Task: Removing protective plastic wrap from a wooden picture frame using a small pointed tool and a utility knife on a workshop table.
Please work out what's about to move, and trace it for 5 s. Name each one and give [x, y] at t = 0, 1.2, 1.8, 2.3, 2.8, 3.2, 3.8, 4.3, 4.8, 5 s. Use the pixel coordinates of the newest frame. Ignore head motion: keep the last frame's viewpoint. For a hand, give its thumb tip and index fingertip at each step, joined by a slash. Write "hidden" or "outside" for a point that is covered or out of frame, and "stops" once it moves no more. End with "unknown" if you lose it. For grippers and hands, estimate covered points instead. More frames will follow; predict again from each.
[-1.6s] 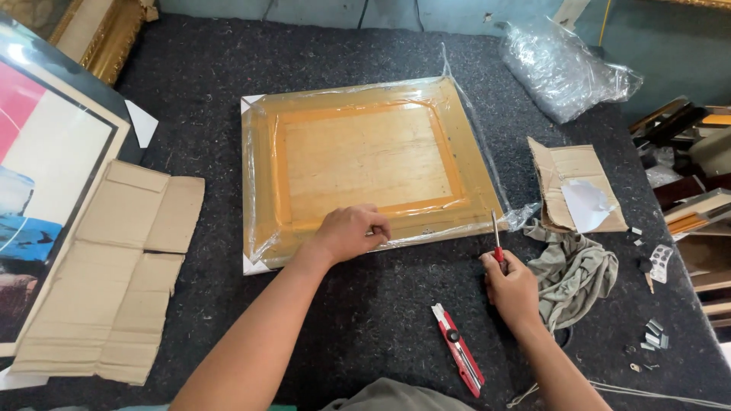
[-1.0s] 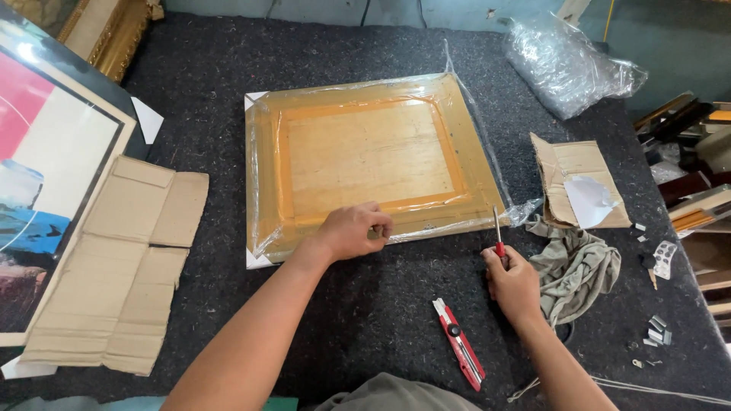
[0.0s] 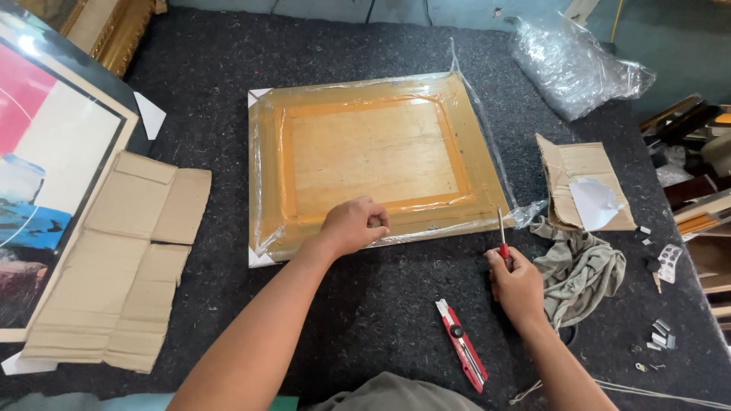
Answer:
red-handled screwdriver: [504, 248] [505, 249] [505, 248] [454, 244] [409, 212] [405, 226] [402, 225] [399, 229] [395, 226] [391, 226]
left hand: [387, 234]/[383, 230] [388, 238]/[380, 233] [385, 223]/[374, 224] [350, 220]/[336, 199] [342, 222]/[336, 202] stops
right hand: [490, 254]/[487, 262] [491, 254]/[487, 264] [489, 255]/[486, 264] [439, 254]/[449, 259] [398, 228]/[404, 223] [396, 245]/[398, 238] [392, 242]/[395, 233] [395, 238]/[402, 230] [390, 242]/[401, 235] [386, 235]/[398, 231]

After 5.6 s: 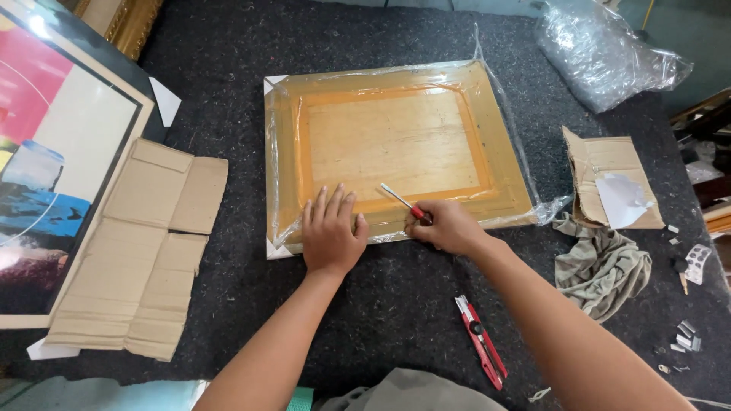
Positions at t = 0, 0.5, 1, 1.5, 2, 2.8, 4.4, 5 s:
red-handled screwdriver: [416, 211] [421, 213] [421, 213] [423, 209] [424, 200] [444, 198] [675, 142] [435, 225]
left hand: [358, 217]/[353, 197] [359, 217]/[354, 196] [358, 217]/[353, 196] [357, 216]/[353, 196] [358, 216]/[353, 196] [360, 216]/[355, 195] [349, 212]/[344, 193] [379, 222]/[367, 193]
right hand: [412, 231]/[414, 227] [417, 236]/[413, 231] [410, 235]/[411, 226] [412, 225]/[417, 219] [411, 222]/[419, 212] [429, 210]/[434, 212] [663, 147]/[656, 148] [440, 237]/[436, 222]

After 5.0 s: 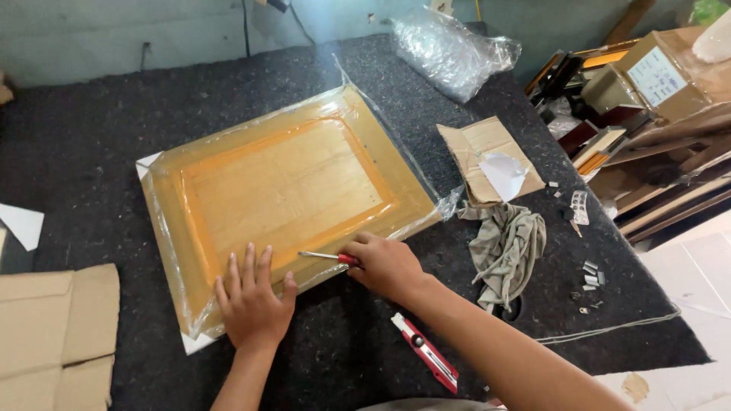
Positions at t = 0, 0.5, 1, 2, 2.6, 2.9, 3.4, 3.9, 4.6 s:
red-handled screwdriver: [344, 259] [345, 268] [351, 293] [335, 289] [359, 281] [373, 280] [434, 252] [444, 242] [442, 242]
left hand: [288, 276]/[268, 250] [284, 279]/[265, 254] [283, 280]/[265, 254] [284, 278]/[268, 252] [279, 275]/[281, 268] [333, 268]/[320, 252] [358, 232]/[359, 229] [466, 146]/[468, 148] [493, 129]/[480, 162]
right hand: [352, 269]/[344, 255] [349, 289]/[348, 270] [358, 307]/[343, 285] [332, 291]/[339, 306] [358, 288]/[366, 296] [371, 288]/[378, 298] [424, 263]/[423, 263] [433, 248]/[436, 256] [430, 249]/[447, 258]

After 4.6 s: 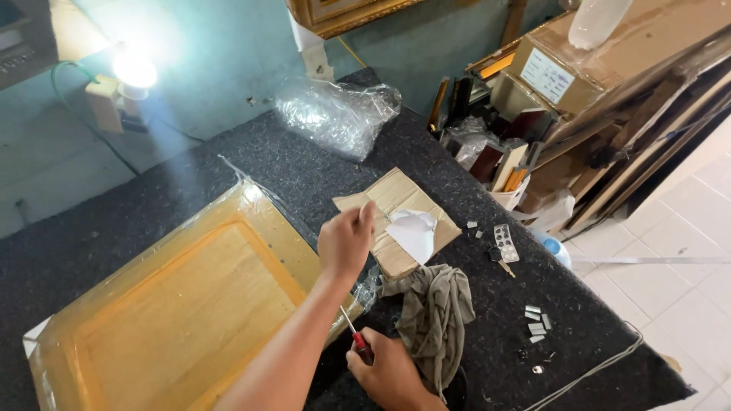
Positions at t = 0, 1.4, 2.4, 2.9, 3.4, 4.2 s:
plastic-wrapped wooden picture frame: [183, 320] [193, 330] [155, 348] [155, 341] stops
red-handled screwdriver: [359, 339] outside outside outside outside [285, 399]
left hand: [371, 204]/[371, 241] outside outside outside/[182, 407] outside/[179, 402] outside/[195, 408]
right hand: [347, 352]/[366, 358] outside outside outside outside outside/[303, 391]

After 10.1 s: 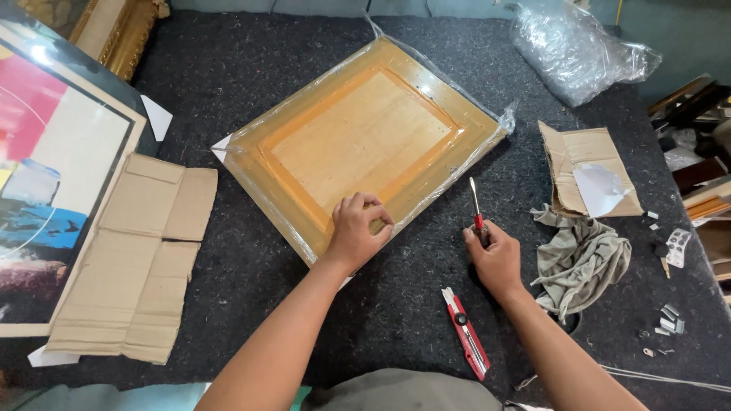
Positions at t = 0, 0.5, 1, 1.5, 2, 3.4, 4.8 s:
red-handled screwdriver: [479, 219] [478, 220] [478, 219] [480, 219] [477, 221] [462, 229] [451, 242]
left hand: [390, 229]/[388, 226] [395, 227]/[391, 223] [390, 226]/[392, 221] [387, 217]/[387, 215] [412, 188]/[414, 184] [478, 168]/[469, 181] [364, 284]/[340, 236]
right hand: [469, 231]/[471, 238] [468, 231]/[470, 238] [467, 231]/[470, 238] [471, 231]/[472, 238] [468, 231]/[473, 238] [463, 239]/[479, 250] [454, 256]/[470, 266]

